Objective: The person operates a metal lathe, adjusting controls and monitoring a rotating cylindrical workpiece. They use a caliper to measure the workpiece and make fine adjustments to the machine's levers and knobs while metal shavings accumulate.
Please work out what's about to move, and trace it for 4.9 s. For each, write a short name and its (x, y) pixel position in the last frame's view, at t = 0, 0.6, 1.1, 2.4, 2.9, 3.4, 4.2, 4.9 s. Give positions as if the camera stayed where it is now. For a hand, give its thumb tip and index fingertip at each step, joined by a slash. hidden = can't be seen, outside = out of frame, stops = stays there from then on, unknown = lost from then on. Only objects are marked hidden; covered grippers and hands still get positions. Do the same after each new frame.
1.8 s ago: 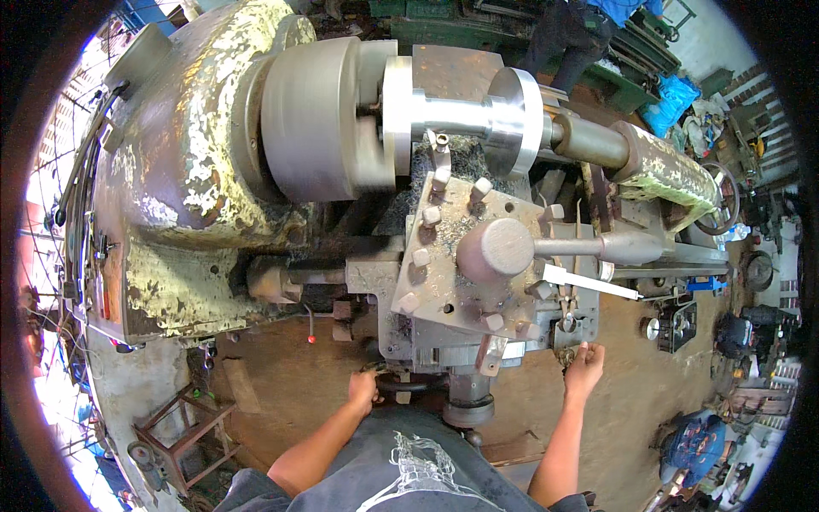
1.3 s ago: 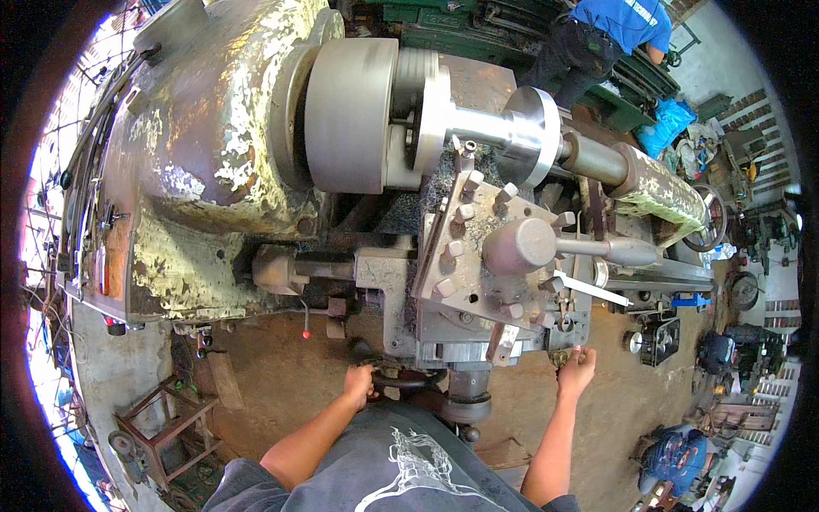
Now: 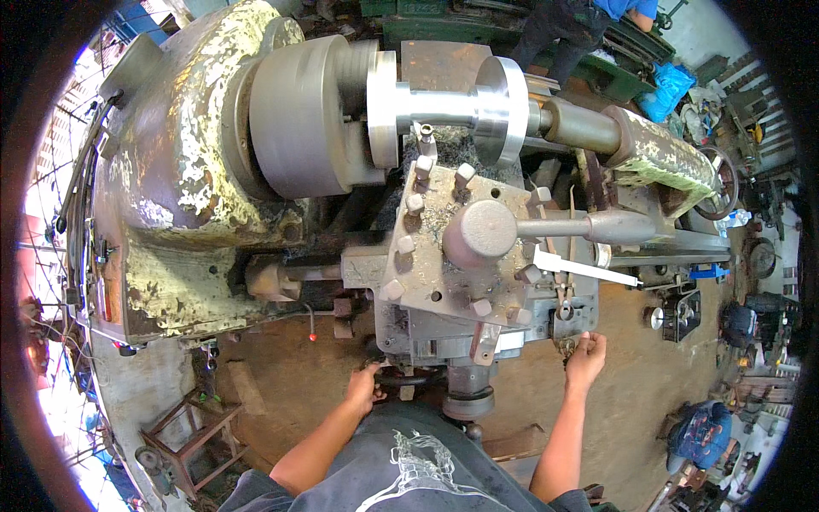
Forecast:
black carriage handwheel: (407, 376) (404, 377) (403, 378) (397, 378) (394, 381) (385, 376) (392, 381) (396, 385)
lever with black ribbed grip and red tip: (575, 347) (570, 350) (570, 350) (569, 352) (567, 354) (562, 358) (562, 368) (562, 375)
left hand: (377, 364)/(378, 372) (384, 368)/(383, 376) (377, 369)/(377, 375) (371, 368)/(373, 375) (365, 367)/(365, 374) (357, 362)/(364, 370) (374, 372)/(365, 374) (370, 376)/(363, 376)
right hand: (586, 334)/(587, 339) (583, 337)/(583, 343) (584, 337)/(583, 344) (584, 338)/(582, 344) (588, 339)/(586, 344) (582, 341)/(582, 345) (584, 343)/(580, 348) (518, 347)/(516, 344)

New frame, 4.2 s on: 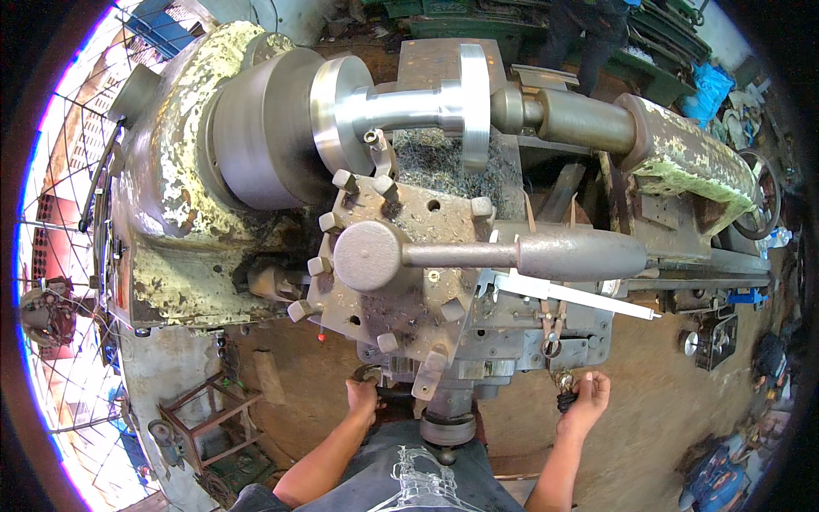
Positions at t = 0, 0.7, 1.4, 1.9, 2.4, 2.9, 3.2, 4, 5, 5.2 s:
right hand: (593, 375)/(588, 380) (531, 367)/(531, 364) (534, 368)/(528, 365) (534, 365)/(524, 357) (519, 375)/(519, 363) (536, 366)/(527, 362) (536, 368)/(528, 363) (535, 369)/(528, 365) (537, 388)/(520, 393) (506, 400)/(490, 404)

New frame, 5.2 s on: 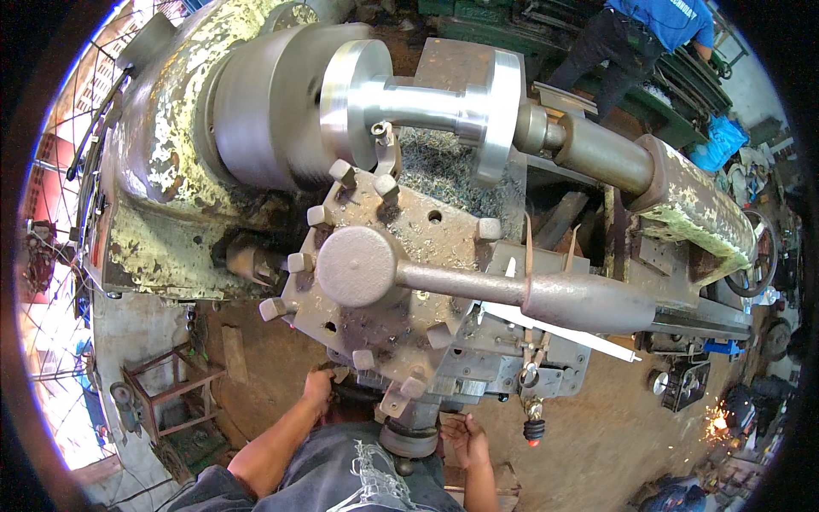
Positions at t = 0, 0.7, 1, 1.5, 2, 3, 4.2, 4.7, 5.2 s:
left hand: (333, 371)/(334, 367) (333, 374)/(331, 368) (331, 372)/(329, 368) (332, 372)/(329, 370) (330, 371)/(330, 372) (331, 369)/(331, 373) (338, 367)/(341, 372) (325, 361)/(330, 363) (293, 362)/(294, 363)
right hand: (471, 416)/(455, 418) (420, 453)/(419, 410) (419, 458)/(420, 406) (416, 455)/(418, 407) (413, 453)/(418, 407) (396, 450)/(433, 410) (420, 452)/(410, 430) (383, 453)/(384, 455) (386, 453)/(383, 452)

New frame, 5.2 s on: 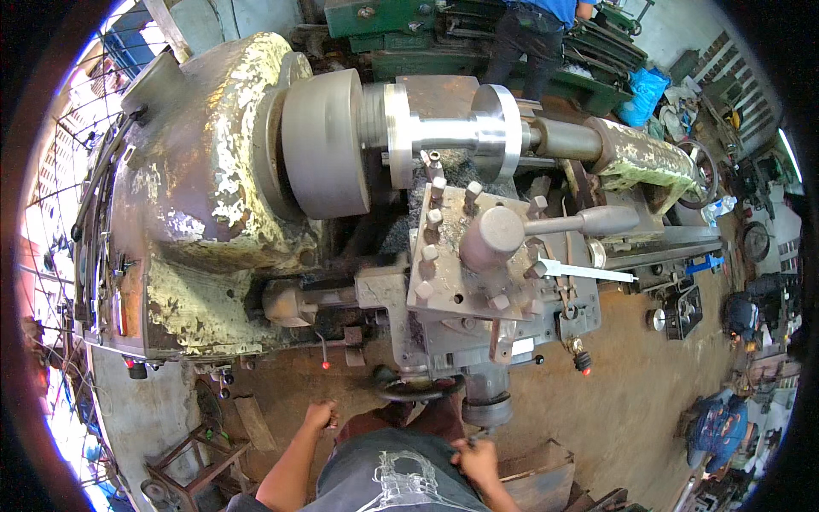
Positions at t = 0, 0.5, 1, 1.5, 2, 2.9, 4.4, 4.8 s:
left hand: (335, 403)/(334, 404) (344, 407)/(336, 401) (321, 369)/(318, 367) (320, 357)/(324, 364) (332, 362)/(319, 361) (329, 376)/(305, 372) (333, 373)/(316, 371) (338, 372)/(317, 368)
right hand: (459, 449)/(455, 450) (442, 442)/(448, 441) (602, 359)/(599, 361) (598, 332)/(595, 344) (594, 338)/(594, 351) (593, 353)/(589, 360) (523, 128)/(500, 87) (477, 147)/(441, 116)

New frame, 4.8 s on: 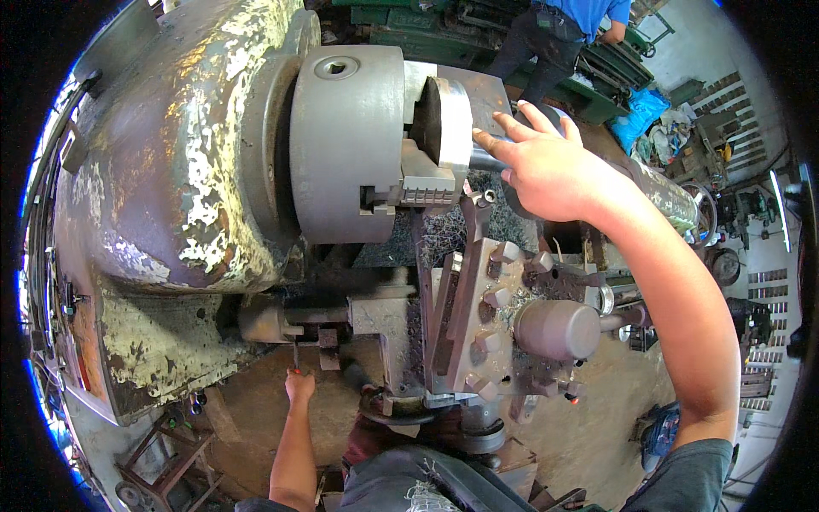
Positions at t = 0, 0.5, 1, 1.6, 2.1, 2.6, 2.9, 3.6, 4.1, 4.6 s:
cross-slide handwheel with metal dial: (482, 439) (482, 439) (482, 439) (475, 436) (466, 437) (471, 444) (475, 444) (478, 451) stops
left hand: (310, 374)/(287, 369) (310, 372)/(285, 369) (298, 361)/(298, 365) (309, 374)/(297, 375) (364, 401)/(368, 408) (375, 407)/(373, 410) (372, 410)/(365, 411) (367, 409)/(368, 413) (369, 409)/(370, 413) (374, 405)/(375, 408)
right hand: (522, 175)/(485, 128) (519, 164)/(480, 125) (708, 352)/(724, 319) (463, 457)/(491, 426) (478, 455)/(467, 440) (473, 434)/(453, 440) (490, 455)/(483, 433) (471, 464)/(485, 424) (485, 458)/(472, 429) (480, 452)/(463, 426)

